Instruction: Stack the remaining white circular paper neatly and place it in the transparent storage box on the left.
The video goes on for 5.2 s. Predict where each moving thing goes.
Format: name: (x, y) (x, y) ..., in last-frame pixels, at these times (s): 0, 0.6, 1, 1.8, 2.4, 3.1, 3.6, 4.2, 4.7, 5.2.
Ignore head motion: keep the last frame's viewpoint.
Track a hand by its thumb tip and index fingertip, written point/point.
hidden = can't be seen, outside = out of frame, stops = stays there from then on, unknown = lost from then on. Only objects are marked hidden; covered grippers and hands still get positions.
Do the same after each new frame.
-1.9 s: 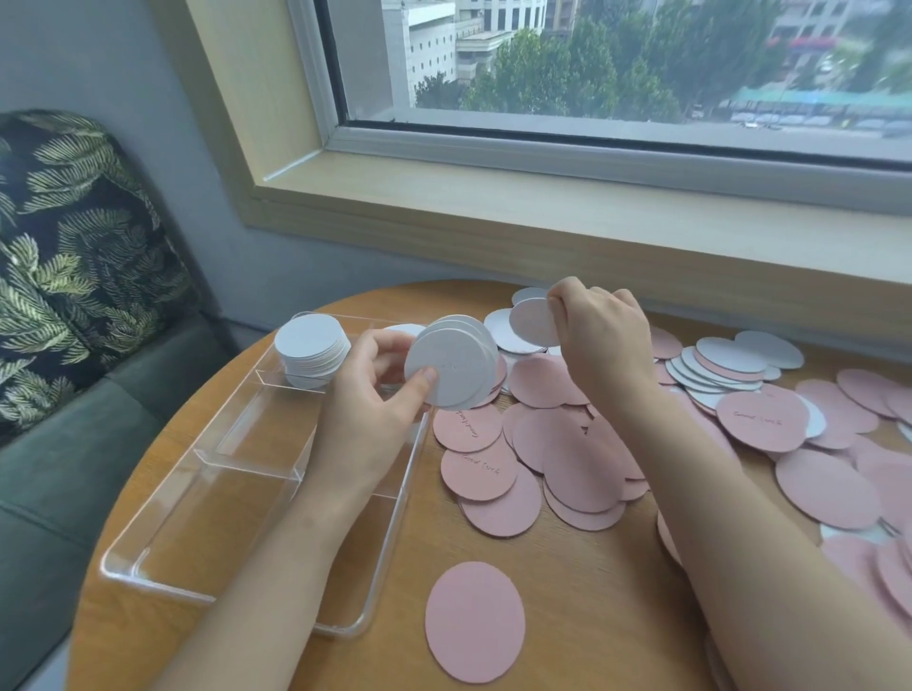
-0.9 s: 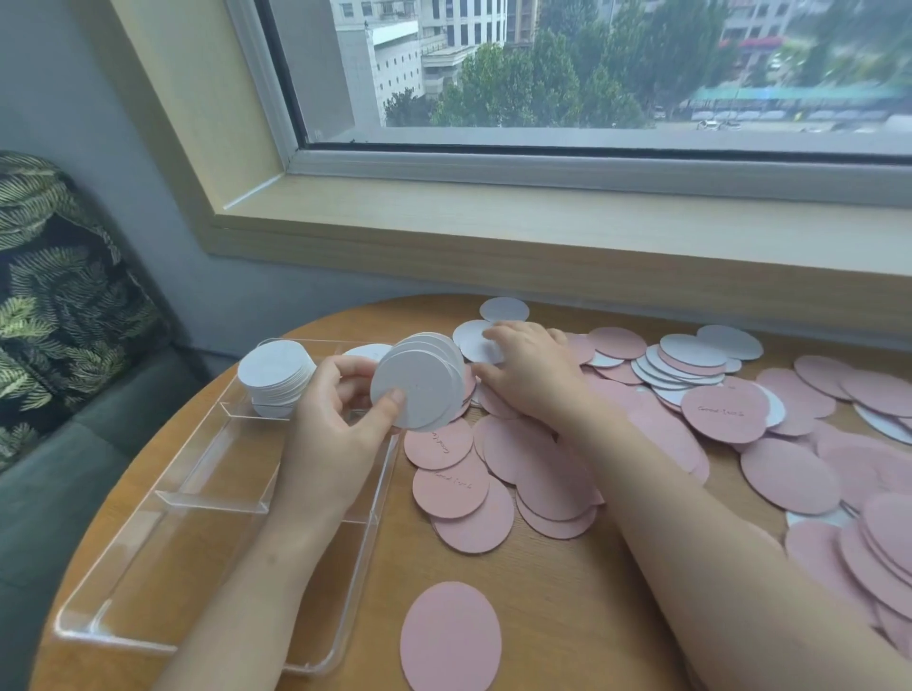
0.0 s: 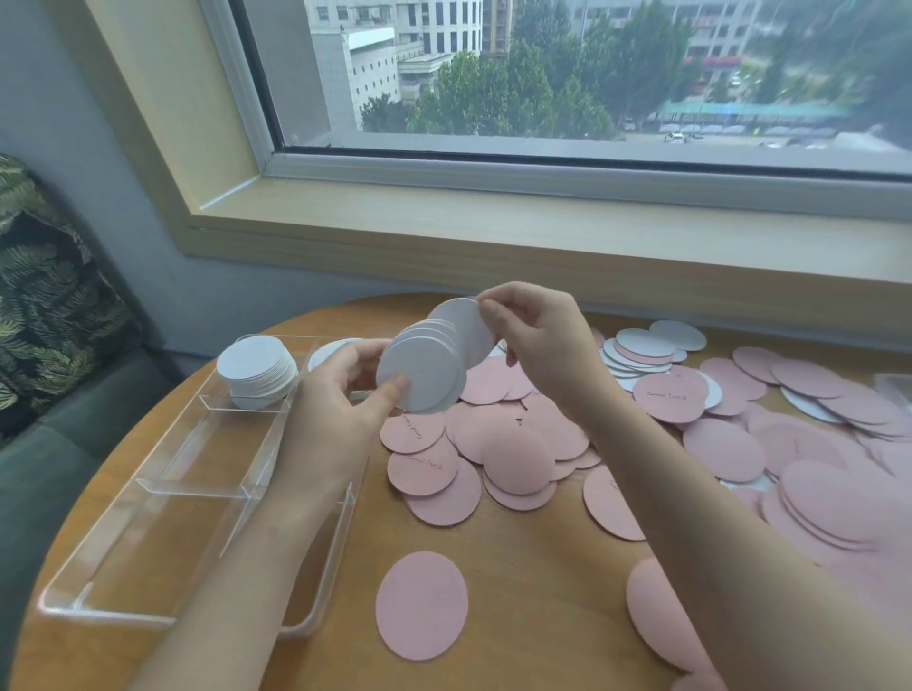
stack of white paper circles: (420, 368) (404, 372) (393, 374) (398, 370) (386, 369) (388, 369) (389, 367) (383, 368) (389, 368) (389, 372)
white paper circle: hidden (453, 336) (447, 333) (414, 354) hidden hidden hidden hidden hidden hidden
white paper circle: hidden hidden hidden hidden (448, 331) (454, 321) (407, 350) hidden hidden hidden
left hand: (402, 377)/(402, 350) (386, 377)/(383, 343) (379, 378)/(368, 352) (379, 376)/(369, 348) (370, 374)/(352, 348) (373, 373)/(352, 340) (372, 375)/(356, 348) (368, 376)/(350, 351) (375, 379)/(356, 351) (375, 381)/(355, 357)
right hand: (492, 306)/(476, 312) (481, 332)/(472, 325) (446, 341)/(453, 329) (433, 331)/(419, 342) (450, 349)/(449, 329) (475, 293)/(477, 310) (428, 326)/(410, 346) (452, 345)/(451, 341) (477, 305)/(473, 321) (438, 334)/(415, 341)

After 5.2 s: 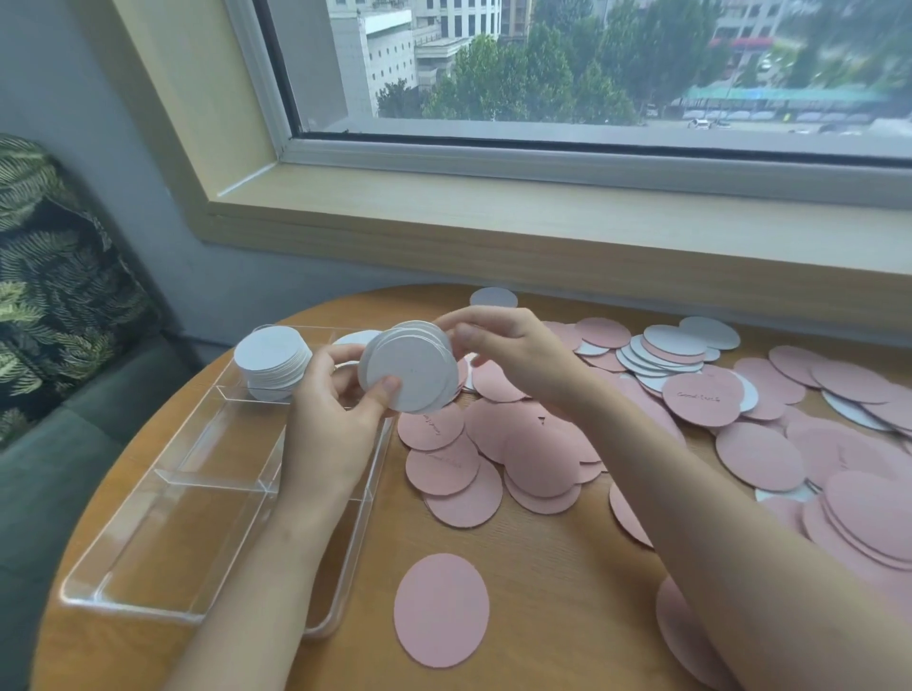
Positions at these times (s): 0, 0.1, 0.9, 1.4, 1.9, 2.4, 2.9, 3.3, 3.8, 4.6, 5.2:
white paper circle: hidden (479, 338) (477, 312) (444, 346) hidden hidden hidden hidden hidden hidden hidden
white paper circle: (493, 299) (493, 299) (493, 299) (493, 299) (493, 298) (486, 304) (449, 335) hidden hidden hidden hidden
white paper circle: hidden hidden (476, 367) (476, 367) (476, 367) (476, 367) (476, 367) (476, 367) (478, 372) (490, 398) (493, 381)
right hand: (460, 329)/(436, 335) (472, 328)/(461, 330) (496, 304)/(503, 325) (468, 329)/(450, 337) (495, 319)/(490, 304) (491, 310)/(504, 321) (478, 315)/(462, 325) (472, 331)/(461, 330) (480, 372)/(476, 349) (508, 382)/(505, 370) (498, 368)/(496, 364)

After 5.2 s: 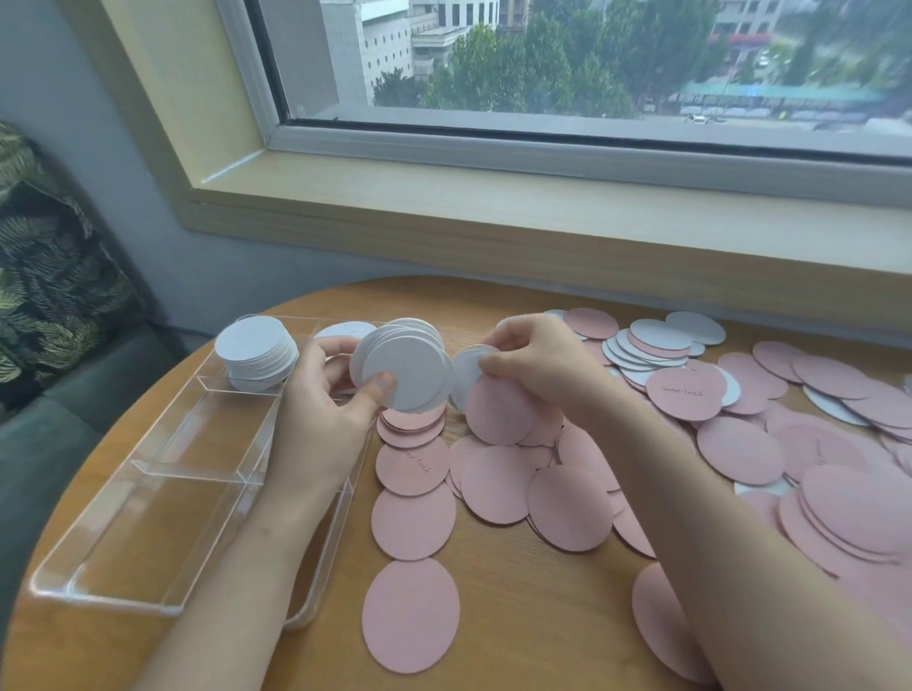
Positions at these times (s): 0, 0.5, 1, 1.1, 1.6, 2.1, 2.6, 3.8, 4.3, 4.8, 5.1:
stack of white paper circles: (402, 366) (403, 365) (413, 367) (414, 366) (401, 364) (402, 363) (409, 364) (402, 362) (408, 373) (413, 373) (422, 371)
white paper circle: (477, 373) (497, 352) (445, 334) (438, 340) hidden hidden hidden hidden hidden hidden hidden
white paper circle: hidden (477, 389) (477, 389) (477, 389) (471, 392) (478, 395) (443, 338) hidden hidden hidden hidden
white paper circle: hidden hidden hidden hidden hidden hidden (474, 399) (470, 350) (445, 344) hidden hidden
left hand: (390, 374)/(368, 349) (390, 373)/(367, 348) (400, 379)/(393, 344) (400, 377)/(392, 342) (388, 372)/(371, 338) (388, 373)/(373, 337) (400, 374)/(388, 337) (388, 375)/(374, 336) (394, 380)/(379, 346) (396, 383)/(381, 354) (407, 373)/(393, 319)
right hand: (482, 360)/(481, 356) (507, 328)/(498, 331) (471, 326)/(465, 322) (462, 333)/(456, 330) (463, 395)/(468, 368) (490, 376)/(476, 366) (462, 340)/(470, 325) (482, 345)/(489, 333) (463, 340)/(467, 332) (430, 396)/(418, 340) (437, 382)/(421, 334)

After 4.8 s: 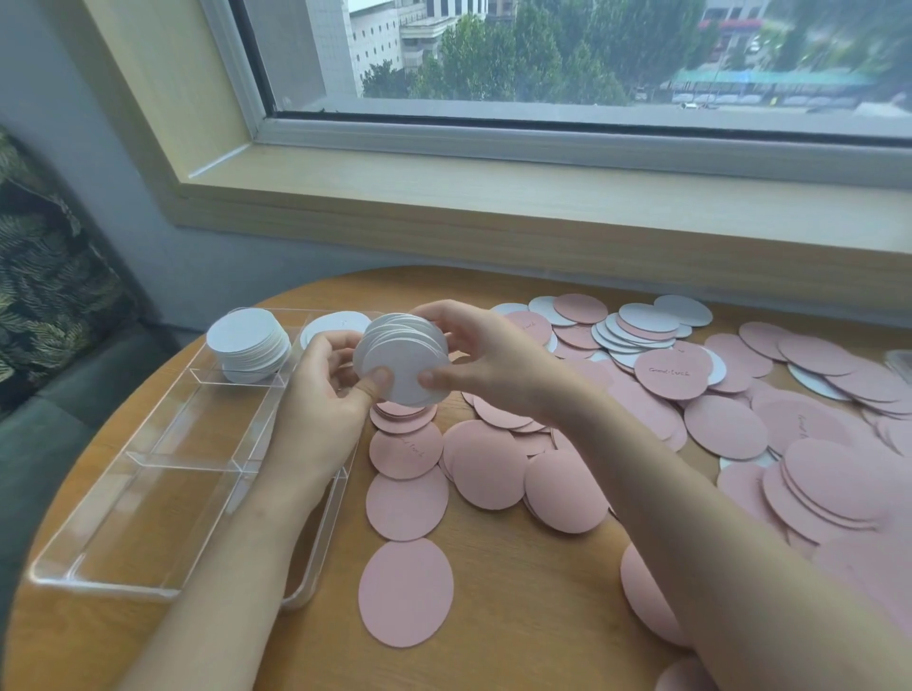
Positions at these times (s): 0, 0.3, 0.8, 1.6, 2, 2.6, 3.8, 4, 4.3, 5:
stack of white paper circles: (403, 359) (412, 356) (410, 357) (396, 342) (404, 343) (408, 350) (402, 350) (404, 355) (409, 360) (410, 360)
small pink paper circle: (524, 329) (524, 329) (524, 329) (524, 329) (524, 329) (524, 329) (524, 329) (524, 329) (516, 333) (476, 347)
left hand: (387, 369)/(371, 340) (397, 358)/(383, 306) (410, 383)/(390, 291) (389, 356)/(382, 285) (409, 362)/(394, 294) (408, 356)/(400, 300) (392, 362)/(385, 296) (396, 367)/(389, 300) (402, 367)/(396, 305) (406, 370)/(399, 303)
right hand: (421, 380)/(408, 326) (428, 366)/(411, 320) (411, 376)/(395, 301) (402, 384)/(398, 331) (410, 376)/(399, 339) (410, 378)/(401, 315) (448, 349)/(434, 311) (506, 340)/(497, 317) (523, 340)/(522, 320) (521, 351)/(513, 312)

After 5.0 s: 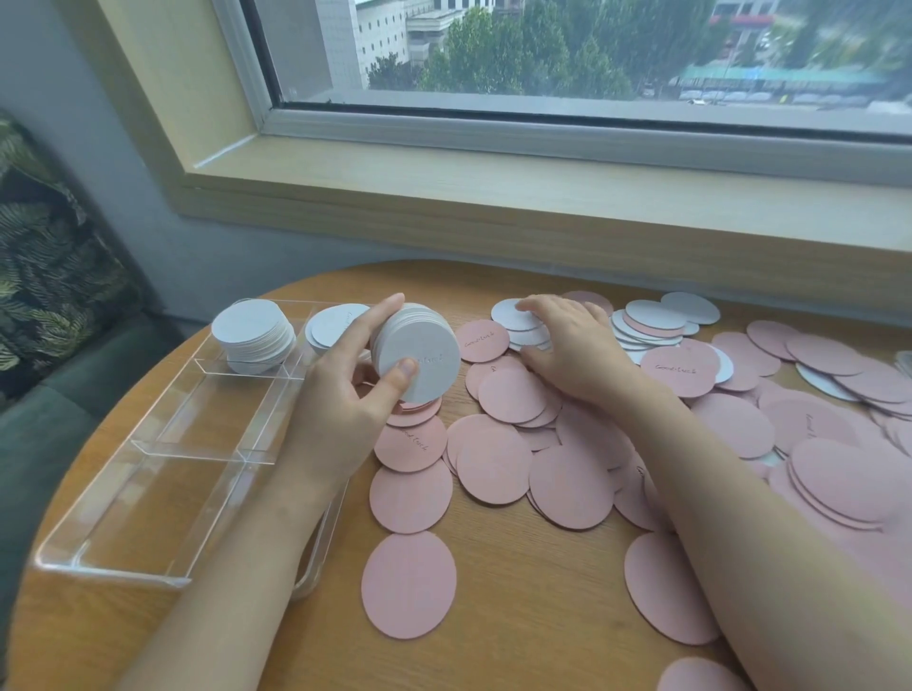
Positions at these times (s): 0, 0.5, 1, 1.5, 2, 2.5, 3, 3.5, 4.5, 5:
white paper circle: hidden (539, 310) (542, 324) (531, 316) (445, 319) hidden hidden hidden hidden hidden
white paper circle: (514, 313) (514, 313) (514, 313) (514, 313) (514, 313) (514, 313) (536, 330) (538, 308) hidden hidden
left hand: (411, 363)/(405, 296) (412, 363)/(405, 296) (408, 359)/(402, 296) (418, 365)/(405, 314) (418, 366)/(406, 317) (415, 364)/(395, 314) (419, 366)/(397, 315) (420, 367)/(403, 320) (412, 358)/(390, 324) (420, 360)/(394, 327)
right hand: (527, 346)/(519, 307) (531, 345)/(525, 320) (524, 347)/(529, 314) (543, 294)/(534, 298) (472, 306)/(457, 305) (549, 306)/(537, 295) (524, 346)/(526, 323) (554, 293)/(550, 303) (518, 348)/(515, 323) (525, 341)/(520, 319)

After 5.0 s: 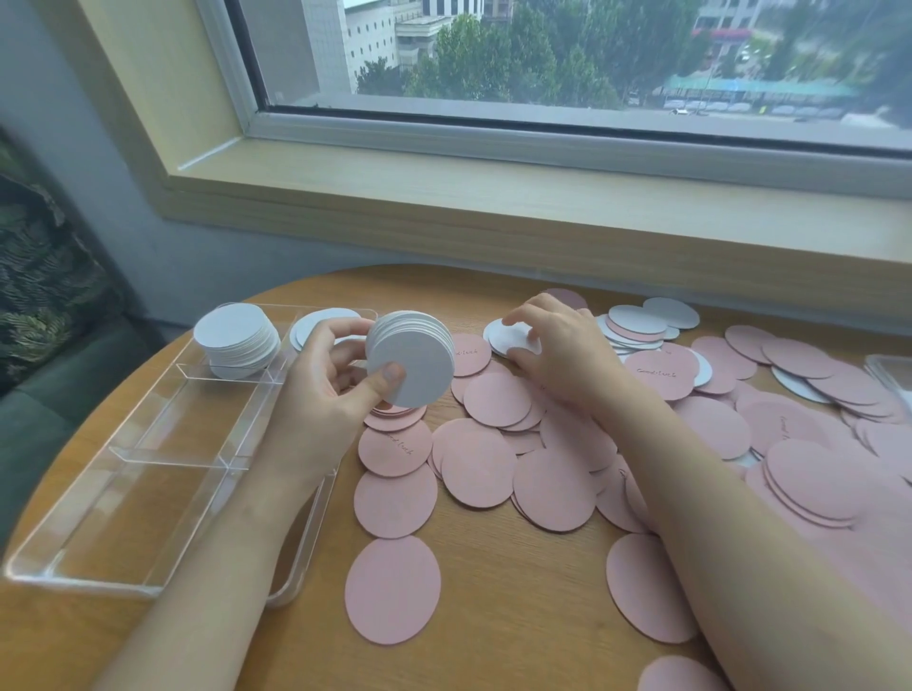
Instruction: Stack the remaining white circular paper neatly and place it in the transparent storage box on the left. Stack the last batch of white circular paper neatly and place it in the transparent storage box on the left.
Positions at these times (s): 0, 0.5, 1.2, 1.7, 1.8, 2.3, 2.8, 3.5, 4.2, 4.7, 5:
stack of white paper circles: (410, 359) (413, 360) (492, 421) (517, 498) (523, 499) (514, 501) (503, 485) (299, 389) (213, 301) (224, 307) (219, 308)
white paper circle: (516, 338) (528, 315) hidden hidden hidden hidden hidden hidden hidden hidden hidden
left hand: (404, 365)/(379, 331) (402, 367)/(380, 329) (484, 435)/(466, 381) (495, 513)/(505, 458) (498, 515)/(508, 454) (505, 539)/(482, 446) (487, 498)/(494, 435) (274, 396)/(293, 374) (209, 341)/(192, 301) (217, 340)/(205, 305) (219, 341)/(190, 280)
right hand: (510, 346)/(505, 324) (550, 298)/(537, 297) (548, 399)/(505, 391) (535, 521)/(520, 452) (536, 521)/(525, 450) (506, 532)/(517, 438) (505, 548)/(542, 418) (318, 440)/(310, 353) (234, 340)/(217, 270) (240, 339)/(227, 278) (231, 341)/(228, 277)

